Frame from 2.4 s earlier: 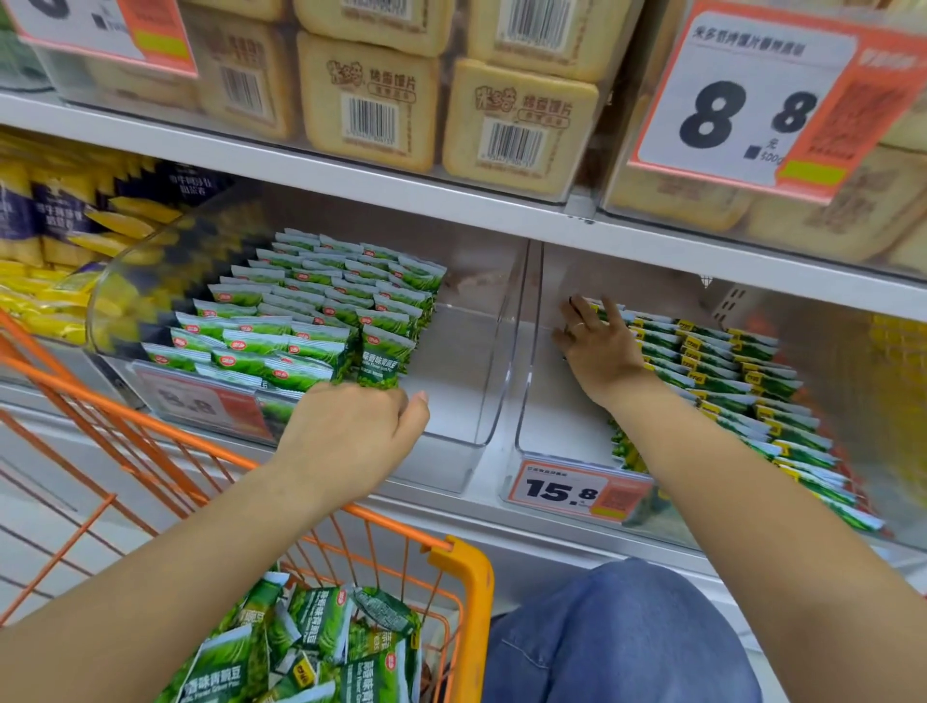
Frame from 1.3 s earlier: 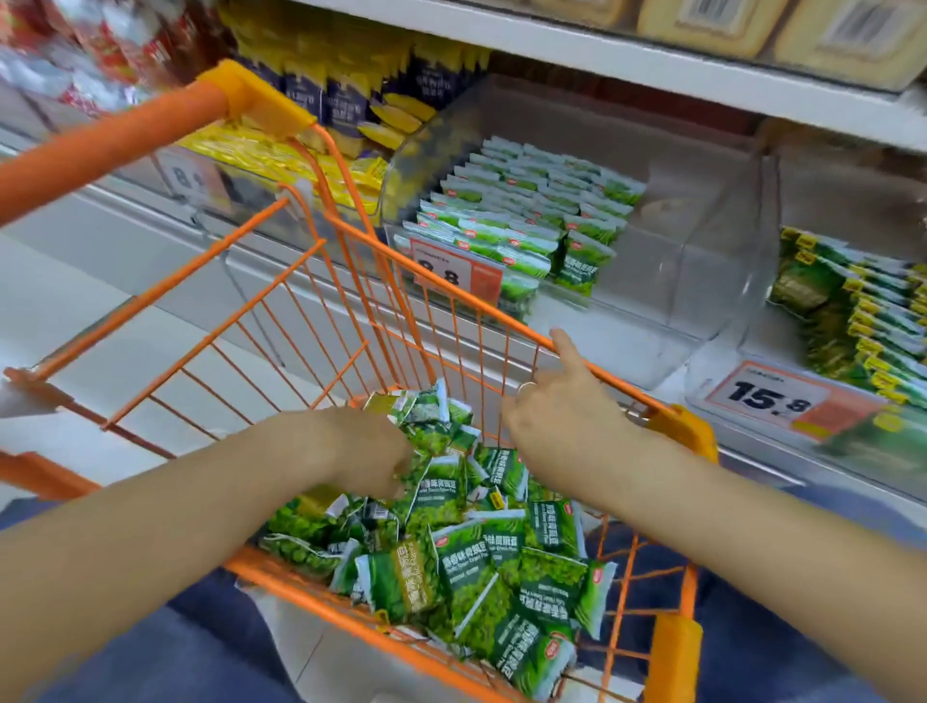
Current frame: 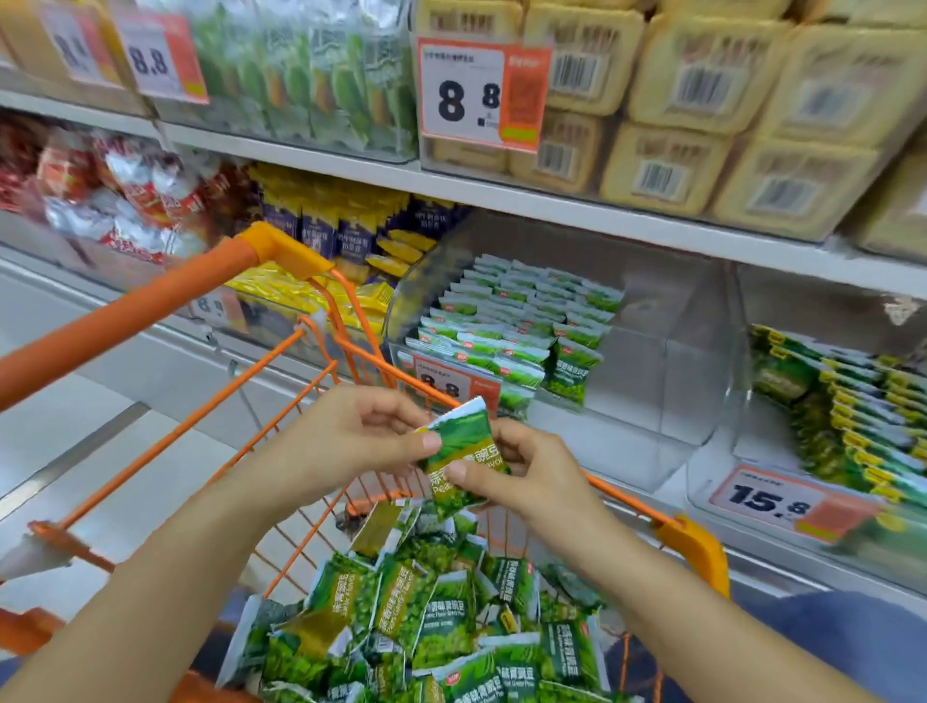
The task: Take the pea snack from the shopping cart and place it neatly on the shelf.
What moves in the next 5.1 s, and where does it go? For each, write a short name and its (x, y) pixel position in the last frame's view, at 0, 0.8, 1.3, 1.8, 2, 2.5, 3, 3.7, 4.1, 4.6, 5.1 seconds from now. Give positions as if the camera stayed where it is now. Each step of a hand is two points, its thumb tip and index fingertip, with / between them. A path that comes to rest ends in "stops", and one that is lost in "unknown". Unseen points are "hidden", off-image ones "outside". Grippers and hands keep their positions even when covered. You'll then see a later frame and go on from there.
green pea packet with gold band: (463, 454) (828, 367) (783, 372) (775, 369) (773, 368) (768, 374) (774, 380) (783, 389) stops
green pea packet with gold band: hidden hidden hidden hidden hidden hidden hidden hidden (401, 600) (416, 474) (565, 400)
left hand: (440, 439)/(438, 439) (670, 400)/(625, 429) (662, 393)/(623, 428) (652, 394)/(614, 432) (652, 397)/(610, 433) (651, 395)/(614, 429) (662, 393)/(615, 430) (426, 608)/(412, 580) (353, 531)/(350, 531) (397, 403)/(413, 430) (535, 394)/(544, 394)
right hand: (446, 471)/(448, 446) (810, 379)/(835, 353) (782, 369)/(790, 352) (791, 377)/(790, 346) (789, 378)/(790, 340) (799, 379)/(764, 319) (781, 385)/(744, 348) (516, 618)/(503, 578) (391, 580)/(419, 567) (434, 467)/(433, 455) (599, 401)/(589, 389)

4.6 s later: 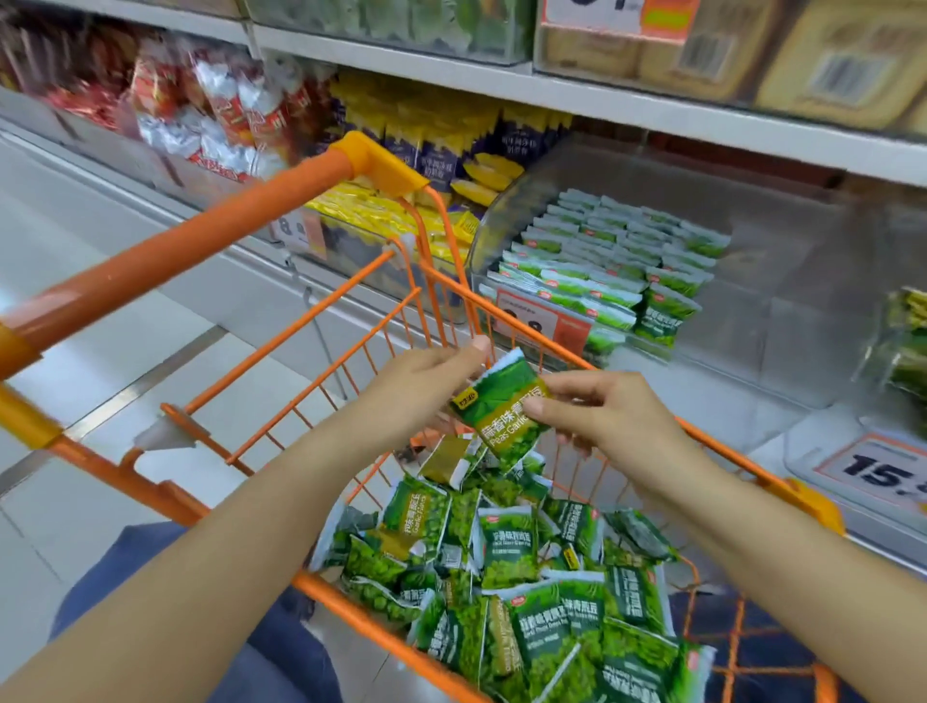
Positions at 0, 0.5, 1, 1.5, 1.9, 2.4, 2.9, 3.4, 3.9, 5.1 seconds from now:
green pea packet with gold band: (503, 407) (693, 340) outside (906, 352) (887, 355) (889, 351) outside outside hidden (919, 362)
left hand: (488, 333)/(497, 365) (646, 333)/(657, 333) (832, 307)/(776, 278) (792, 340)/(735, 305) (773, 335)/(742, 291) (772, 334)/(741, 290) (768, 333)/(738, 312) (759, 335)/(743, 297) (703, 333)/(713, 315) (539, 366)/(537, 375)
right hand: (522, 402)/(523, 390) (724, 345)/(707, 332) outside (921, 344)/(918, 319) (891, 366)/(907, 315) (924, 364)/(907, 293) (872, 377)/(840, 328) (868, 378)/(844, 332) outside/(908, 347) (495, 370)/(544, 381)

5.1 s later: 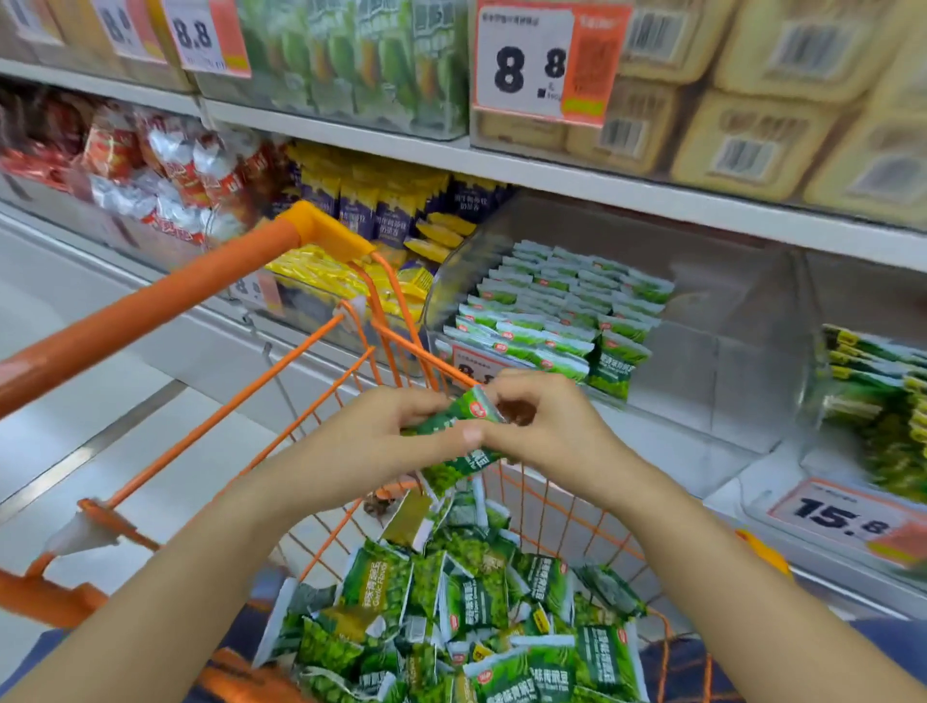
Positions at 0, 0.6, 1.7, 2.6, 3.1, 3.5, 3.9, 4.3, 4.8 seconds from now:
green pea packet with red logo: (458, 439) (648, 320) (611, 363) stops
green pea packet with gold band: hidden hidden hidden hidden hidden (433, 546) (491, 412) (674, 369) (925, 401)
left hand: (491, 430)/(491, 437) (559, 344)/(526, 324) (536, 360)/(522, 365) (543, 363)/(531, 343) (391, 575)/(379, 560) (463, 514)/(452, 501) (495, 426)/(493, 403) (674, 378)/(668, 368) (873, 392)/(870, 378)
right hand: (451, 431)/(499, 441) (652, 300)/(668, 340) (587, 384)/(620, 375) (603, 367)/(643, 382) (473, 478)/(470, 480) (463, 515)/(470, 482) (523, 427)/(543, 429) (677, 401)/(702, 416) outside

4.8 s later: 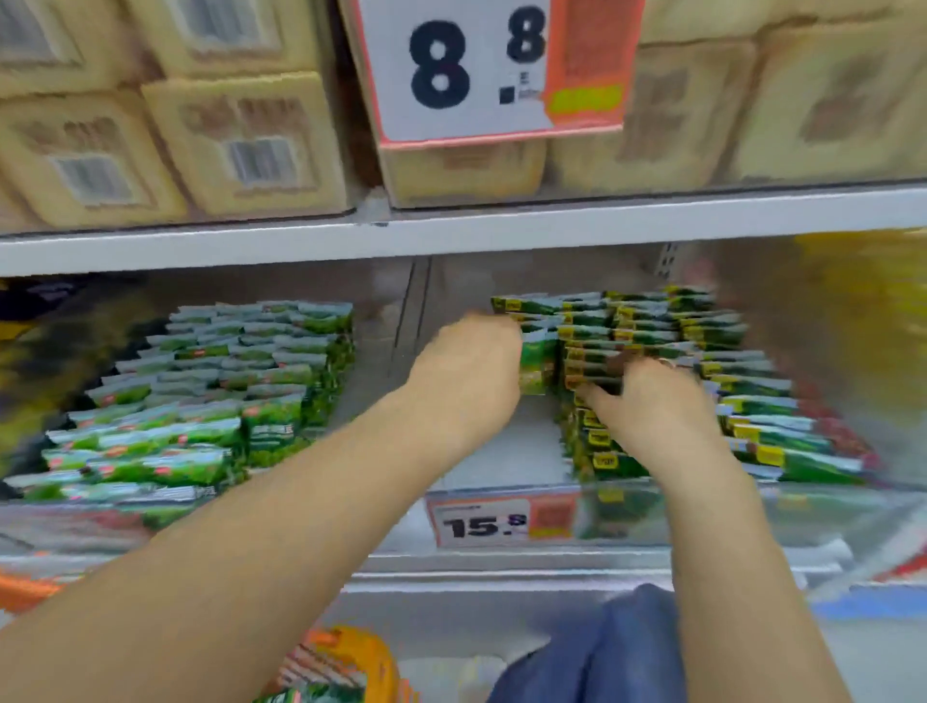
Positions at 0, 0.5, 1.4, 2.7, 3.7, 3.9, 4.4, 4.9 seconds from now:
green pea packet with red logo: outside outside outside outside (274, 433) (268, 432) (216, 453) (216, 453)
left hand: (501, 367)/(498, 353) (525, 372)/(509, 359) (321, 542)/(341, 524) outside outside/(70, 471) (25, 541)/(69, 471) outside outside
right hand: (577, 375)/(601, 374) (569, 373)/(592, 357) (354, 568)/(344, 549) outside (270, 443)/(281, 435) (265, 449)/(278, 435) (97, 626)/(138, 560) outside/(66, 600)

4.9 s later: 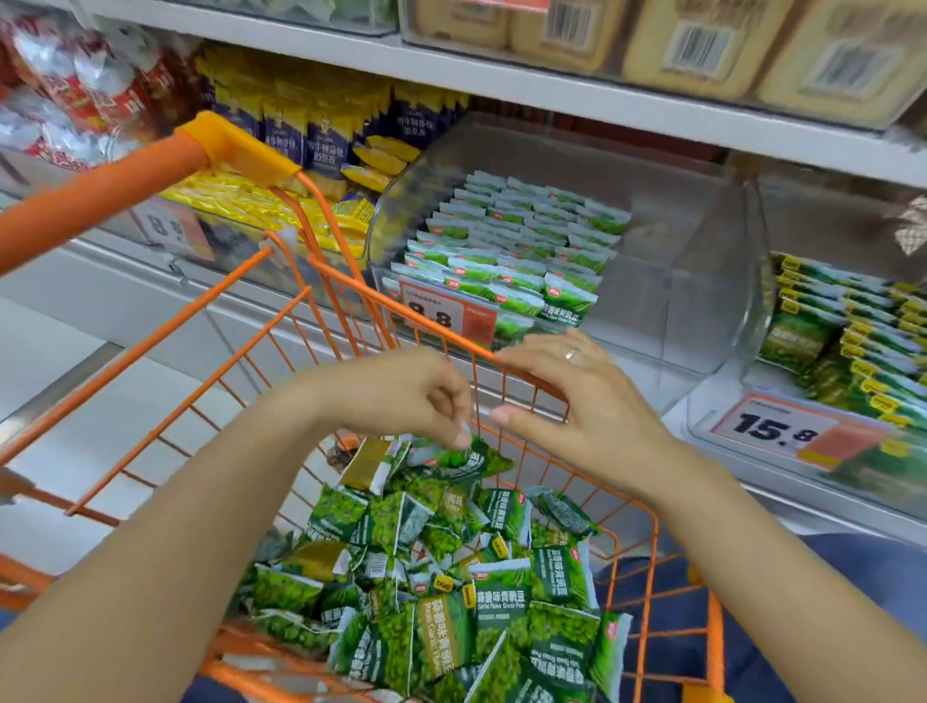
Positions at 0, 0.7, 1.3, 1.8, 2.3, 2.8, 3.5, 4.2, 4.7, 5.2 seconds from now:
green pea packet with red logo: (466, 461) (543, 341) (598, 264) (562, 313) stops
green pea packet with gold band: (372, 464) (372, 464) (372, 464) (372, 464) (372, 464) (424, 428) (522, 358) (843, 335) (789, 337) (800, 339)
left hand: (473, 441)/(462, 434) (496, 323)/(490, 338) (471, 321)/(460, 295) (474, 330)/(461, 308) (406, 360)/(379, 391) (393, 453)/(388, 441) (516, 327)/(517, 336) (683, 341)/(630, 325) (682, 339)/(633, 324) (542, 411)/(535, 418)
right hand: (486, 410)/(487, 358) (517, 353)/(518, 342) (594, 254)/(618, 283) (568, 321)/(603, 306) (524, 325)/(521, 322) (494, 373)/(513, 361) (523, 372)/(523, 351) (850, 337)/(878, 317) (790, 336)/(810, 306) (558, 451)/(544, 443)

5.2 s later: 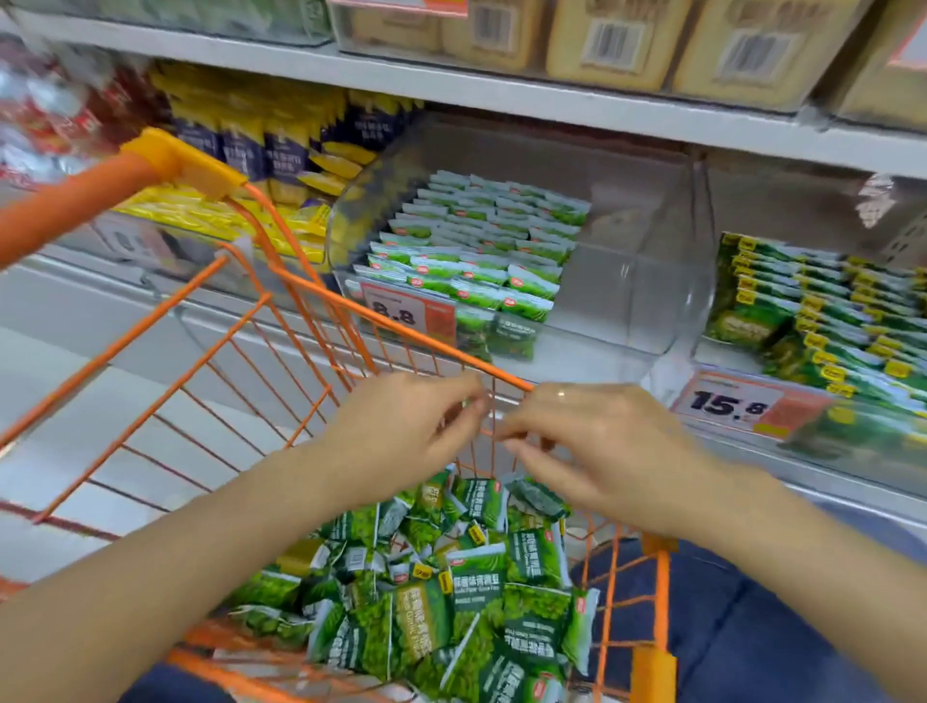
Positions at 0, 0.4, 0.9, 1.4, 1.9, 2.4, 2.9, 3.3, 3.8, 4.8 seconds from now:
green pea packet with red logo: (477, 583) (466, 590) (421, 430) (543, 263) (520, 324) (512, 331) (516, 342) stops
green pea packet with red logo: (536, 557) (536, 557) (536, 557) (536, 557) (536, 557) (536, 557) (536, 557) (506, 536) (463, 506) (507, 289)
left hand: (490, 400)/(489, 408) (402, 499)/(393, 471) (426, 371)/(422, 414) (444, 304)/(430, 272) (429, 310)/(422, 281) (426, 311)/(419, 283) (426, 300)/(428, 280) (396, 519)/(372, 505) (425, 428)/(418, 415) (506, 274)/(499, 241)
right hand: (501, 437)/(492, 430) (488, 581)/(476, 554) (435, 435)/(443, 427) (543, 254)/(556, 251) (514, 329)/(528, 328) (513, 317)/(525, 316) (507, 321)/(509, 326) (485, 589)/(489, 567) (453, 506)/(465, 482) (543, 334)/(567, 336)

